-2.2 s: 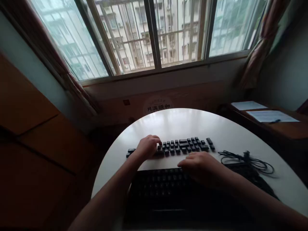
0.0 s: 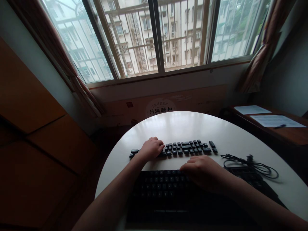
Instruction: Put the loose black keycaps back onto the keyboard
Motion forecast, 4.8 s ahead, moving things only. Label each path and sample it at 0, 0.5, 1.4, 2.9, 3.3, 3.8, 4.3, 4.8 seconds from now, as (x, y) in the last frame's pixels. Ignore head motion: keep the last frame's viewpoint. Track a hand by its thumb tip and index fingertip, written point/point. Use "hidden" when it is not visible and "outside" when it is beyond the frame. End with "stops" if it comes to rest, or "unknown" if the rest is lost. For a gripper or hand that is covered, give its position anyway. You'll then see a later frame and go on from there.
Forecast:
small black keycap: hidden hidden hidden hidden (178, 154) (180, 169) hidden hidden
left hand: (164, 145)/(164, 146) (162, 145)/(163, 144) (162, 147)/(163, 149) (157, 140)/(161, 141) (175, 159)/(178, 163) (175, 173)/(179, 168) (177, 180)/(178, 172) (178, 175)/(179, 167)
right hand: (189, 171)/(187, 177) (189, 172)/(187, 179) (186, 177)/(186, 183) (186, 171)/(181, 174) (186, 165)/(179, 157) (186, 171)/(187, 176) (186, 177)/(187, 178) (189, 173)/(187, 174)

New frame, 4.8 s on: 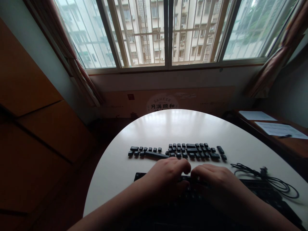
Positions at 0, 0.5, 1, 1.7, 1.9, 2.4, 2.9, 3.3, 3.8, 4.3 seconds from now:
small black keycap: (167, 153) hidden hidden (166, 146) stops
left hand: (185, 183)/(187, 174) (168, 155)/(169, 157) (167, 154)/(168, 158) (168, 152)/(169, 154) (165, 149)/(166, 151) (163, 156)/(164, 154) (169, 153)/(167, 155) (170, 153)/(162, 159) (170, 152)/(161, 160) (163, 143)/(157, 151)
right hand: (198, 182)/(195, 183) (199, 181)/(193, 181) (200, 180)/(193, 180) (200, 180)/(194, 182) (200, 180)/(194, 181) (199, 177)/(188, 171) (199, 183)/(191, 178) (199, 183)/(193, 179) (192, 205)/(184, 203) (188, 208)/(184, 214)

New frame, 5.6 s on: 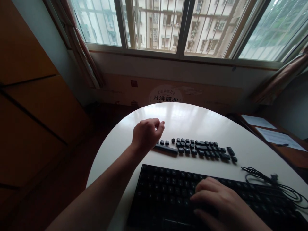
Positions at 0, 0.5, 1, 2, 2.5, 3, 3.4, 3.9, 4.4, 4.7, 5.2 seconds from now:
left hand: (162, 123)/(155, 133) (162, 123)/(154, 133) (163, 122)/(156, 133) (162, 122)/(156, 133) (168, 130)/(164, 136) (173, 140)/(176, 138) (173, 141)/(177, 140) (170, 138)/(175, 141) (168, 134)/(172, 136) (169, 135)/(172, 136) (167, 133)/(170, 134)
right hand: (203, 209)/(193, 208) (199, 204)/(194, 210) (205, 204)/(198, 202) (201, 205)/(197, 210) (203, 204)/(200, 215) (201, 203)/(200, 216) (200, 205)/(197, 212) (201, 204)/(201, 216) (203, 208)/(196, 210) (202, 207)/(196, 214) (207, 206)/(197, 206)

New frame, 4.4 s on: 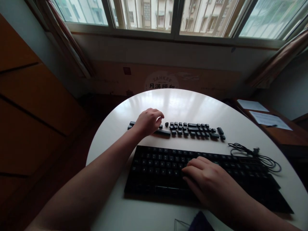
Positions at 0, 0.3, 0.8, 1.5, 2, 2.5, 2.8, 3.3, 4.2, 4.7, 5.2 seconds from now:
small black keycap: (167, 124) (167, 124) (167, 124) (167, 124) (167, 124) (166, 123) (165, 123) (172, 118) (197, 145) (203, 151) (209, 158)
left hand: (160, 118)/(163, 120) (160, 119)/(164, 120) (158, 117)/(161, 118) (158, 117)/(162, 118) (160, 121)/(164, 122) (163, 125)/(166, 130) (157, 127)/(165, 131) (166, 123)/(173, 126) (198, 149)/(197, 143) (205, 159)/(209, 147) (215, 174)/(217, 153)
right hand: (188, 176)/(182, 178) (187, 176)/(182, 181) (191, 174)/(183, 175) (189, 175)/(181, 178) (198, 184)/(181, 173) (200, 172)/(185, 169) (202, 171)/(187, 170) (202, 152)/(192, 149) (203, 146)/(189, 143) (211, 153)/(198, 154) (218, 158)/(201, 161)

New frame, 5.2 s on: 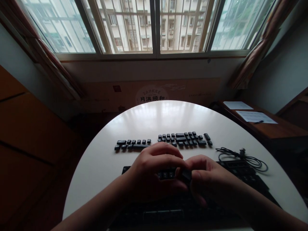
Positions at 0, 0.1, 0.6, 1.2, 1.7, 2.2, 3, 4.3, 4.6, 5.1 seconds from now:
small black keycap: (185, 175) (186, 176) (188, 182) (184, 170) (185, 176) (186, 180) (186, 181) (193, 182) (193, 183) (180, 163)
left hand: (191, 193)/(191, 170) (192, 196)/(193, 174) (200, 209)/(191, 181) (188, 178)/(185, 166) (202, 198)/(181, 175) (204, 202)/(180, 178) (205, 203)/(182, 178) (194, 194)/(185, 173) (195, 195)/(185, 176) (182, 171)/(183, 165)
right hand: (192, 175)/(180, 179) (192, 175)/(181, 183) (193, 179)/(180, 190) (187, 168)/(182, 171) (188, 175)/(181, 179) (189, 179)/(182, 183) (191, 179)/(184, 181) (197, 198)/(190, 179) (198, 197)/(193, 179) (181, 172)/(180, 161)

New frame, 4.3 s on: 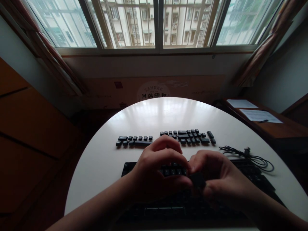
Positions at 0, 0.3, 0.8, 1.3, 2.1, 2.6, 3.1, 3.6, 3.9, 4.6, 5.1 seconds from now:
small black keycap: (197, 181) (198, 182) (183, 160) (183, 161) (181, 157) (182, 158) (183, 161) (185, 169) (187, 178) (186, 180) (185, 171)
left hand: (199, 194)/(189, 171) (200, 195)/(189, 174) (185, 169)/(186, 163) (182, 165)/(189, 164) (179, 161)/(183, 160) (180, 161)/(184, 160) (184, 169)/(188, 161) (191, 187)/(189, 169) (203, 205)/(186, 176) (205, 215)/(182, 177) (197, 197)/(184, 169)
right hand: (202, 197)/(194, 177) (202, 197)/(197, 178) (184, 170)/(182, 158) (184, 168)/(182, 159) (185, 163)/(180, 154) (185, 162)/(182, 157) (184, 166)/(178, 160) (187, 172)/(182, 177) (186, 178)/(180, 183) (186, 183)/(182, 186) (188, 171)/(184, 178)

